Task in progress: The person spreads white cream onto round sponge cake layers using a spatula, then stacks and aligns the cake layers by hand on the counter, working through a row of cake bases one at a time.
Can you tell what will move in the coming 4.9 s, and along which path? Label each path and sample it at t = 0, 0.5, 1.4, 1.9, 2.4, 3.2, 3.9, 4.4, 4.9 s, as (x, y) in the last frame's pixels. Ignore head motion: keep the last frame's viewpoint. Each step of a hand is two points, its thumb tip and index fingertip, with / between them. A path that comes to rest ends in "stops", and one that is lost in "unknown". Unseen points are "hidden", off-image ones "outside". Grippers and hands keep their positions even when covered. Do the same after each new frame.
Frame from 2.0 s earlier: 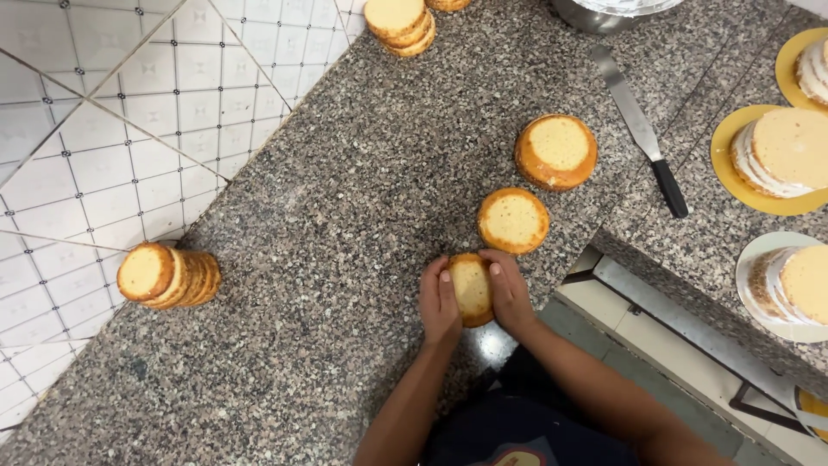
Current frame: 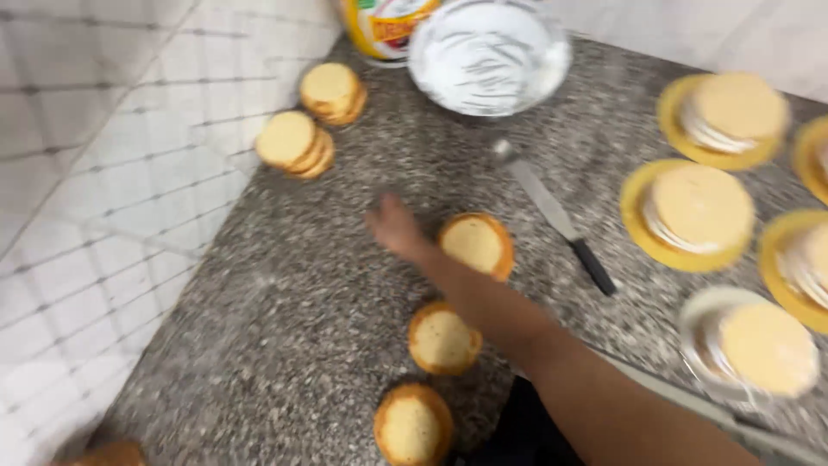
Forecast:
stack of sliced sponge layers: (292, 142) (292, 142) (301, 161) outside outside outside outside outside outside
right hand: (369, 211)/(385, 196) (330, 122)/(349, 131) (304, 156)/(318, 130) outside/(310, 440) outside outside outside outside outside

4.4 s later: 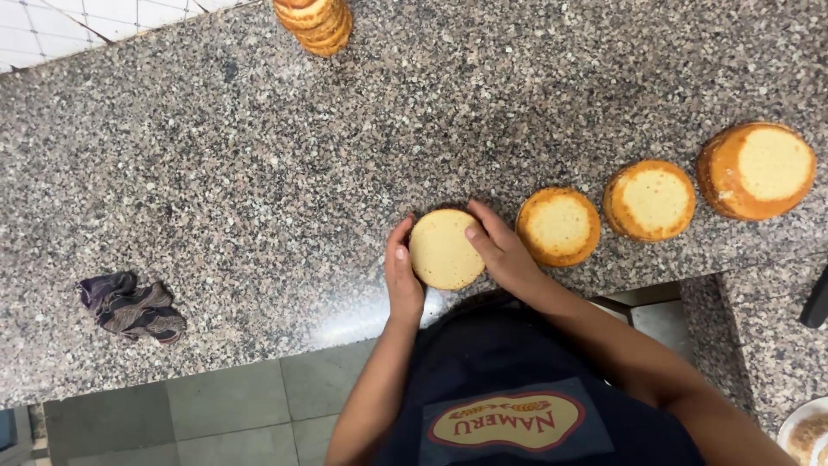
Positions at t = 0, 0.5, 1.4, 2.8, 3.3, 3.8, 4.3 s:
stack of sliced sponge layers: (446, 249) (449, 259) (532, 195) (442, 215) (411, 138) (417, 150) (417, 150)
left hand: (398, 248)/(410, 222) (401, 246)/(408, 219) (446, 258)/(428, 231) (392, 197)/(403, 183) (363, 122)/(364, 113) (377, 167)/(366, 148) (361, 250)/(345, 229)
right hand: (468, 232)/(472, 204) (460, 258)/(455, 229) (561, 198)/(551, 172) (466, 191)/(462, 174) (447, 111)/(462, 97) (445, 155)/(454, 127) (447, 234)/(443, 193)

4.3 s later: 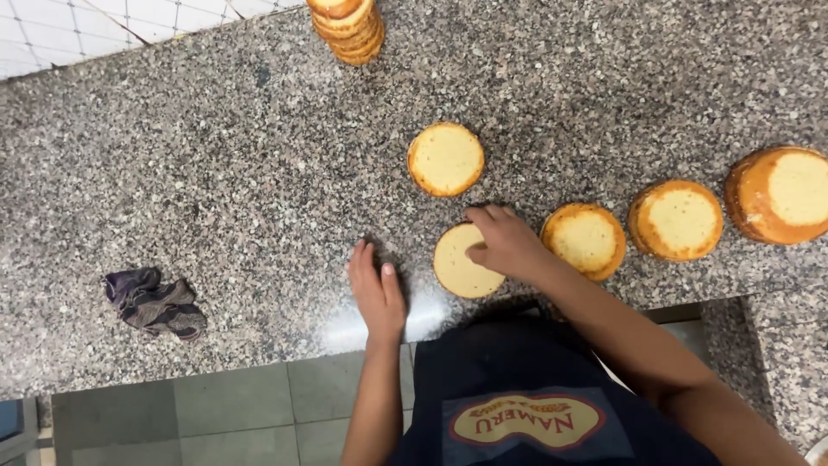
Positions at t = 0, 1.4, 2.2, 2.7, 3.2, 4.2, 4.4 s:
single pale sponge layer: (468, 260) (481, 271) stops
sponge layer stack with browned patch: hidden outside outside (526, 142) (385, 290) (399, 279) (398, 281)
right hand: (472, 252)/(469, 212) outside outside (562, 134)/(543, 121) (395, 290)/(401, 258) (420, 268)/(417, 246) (414, 272)/(416, 245)

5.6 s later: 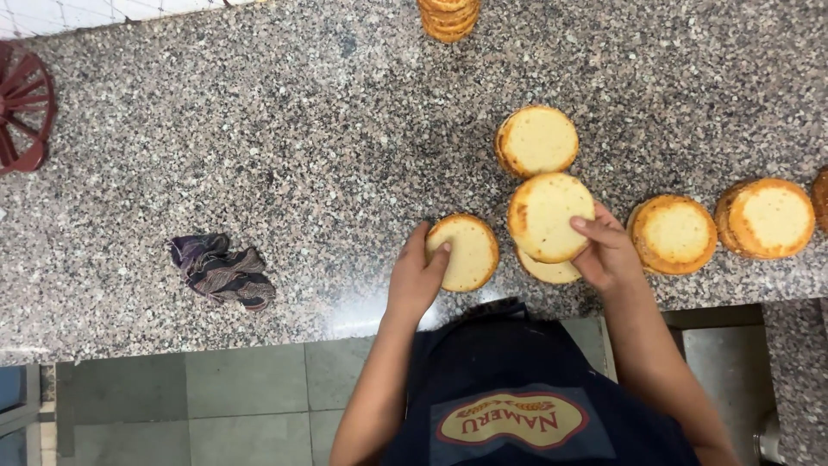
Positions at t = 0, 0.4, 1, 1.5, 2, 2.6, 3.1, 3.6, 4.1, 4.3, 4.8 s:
single pale sponge layer: (551, 267) (551, 267) (551, 267) (551, 267) (551, 267) (551, 267) (551, 267) (551, 267) (564, 249) stops
sponge layer stack with browned patch: (551, 217) (534, 227) (493, 235) (548, 200) (463, 243) (468, 249) stops
left hand: (442, 243)/(422, 222) (423, 238)/(421, 216) (379, 250)/(391, 227) (386, 248)/(396, 227) (388, 247)/(398, 226) (434, 247)/(435, 218) (430, 244)/(443, 225) (426, 243)/(438, 223) (504, 287)/(501, 261) (569, 300)/(567, 258) (560, 271)/(532, 233)
right hand: (577, 220)/(567, 193) (559, 229)/(552, 206) (519, 235)/(509, 207) (570, 205)/(567, 176) (493, 241)/(499, 210) (497, 229)/(486, 210) (505, 238)/(487, 219) (507, 243)/(494, 219) (611, 256)/(617, 233) (607, 256)/(617, 231) (603, 258)/(607, 228)

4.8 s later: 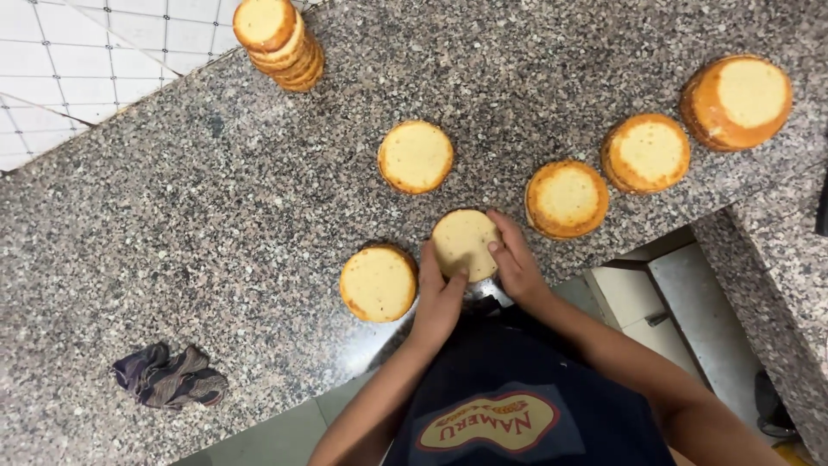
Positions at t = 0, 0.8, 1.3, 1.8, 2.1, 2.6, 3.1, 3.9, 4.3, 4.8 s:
golden-rimmed sponge cake stack: (567, 198) (567, 198) (569, 205) (559, 210) (561, 214) stops
large browned sponge cake stack: (737, 102) (737, 102) (737, 102) (737, 102) (737, 102) (737, 102) (751, 105) (783, 106) (787, 105) (798, 103)
left hand: (463, 269)/(431, 240) (463, 283)/(429, 251) (556, 218)/(529, 187) (572, 209)/(542, 183) (573, 208)/(541, 181) (519, 219)/(496, 187) (503, 212)/(481, 184) (485, 210)/(463, 186) (480, 208)/(456, 183) (460, 210)/(441, 181)
right hand: (495, 244)/(491, 214) (545, 247)/(552, 218) (602, 217)/(620, 191) (592, 231)/(609, 197) (600, 240)/(612, 205) (731, 161)/(781, 131) (704, 130)/(742, 97) (723, 141)/(782, 100) (736, 119)/(777, 87) (799, 129)/outside

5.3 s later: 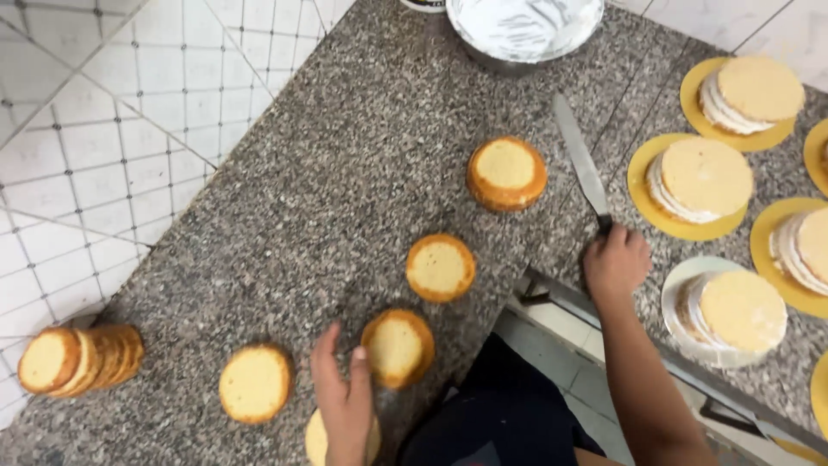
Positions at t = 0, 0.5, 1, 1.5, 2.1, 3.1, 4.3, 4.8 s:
golden-rimmed sponge cake stack: (397, 348) (397, 348) (397, 348) (397, 348) (397, 348) (397, 348) (439, 339) (439, 338)
golden-rimmed sponge cake stack: (440, 268) (440, 268) (440, 268) (473, 275) (485, 259) (489, 248) stops
large browned sponge cake stack: (506, 173) (526, 168) (519, 171) (522, 187) stops
black-handled metal spatula: (591, 185) (624, 180) stops
left hand: (359, 351)/(334, 328) (509, 164)/(484, 157) (526, 151)/(494, 147) (459, 237)/(435, 240) (484, 234)/(453, 235) (473, 240)/(455, 230) (416, 355)/(408, 339) (411, 351)/(407, 329)
right hand: (599, 238)/(613, 223) (574, 140)/(567, 129) (566, 144)/(558, 128) (520, 230)/(506, 207) (502, 231)/(489, 213) (505, 218)/(491, 208) (451, 315)/(430, 297) (464, 323)/(436, 295)

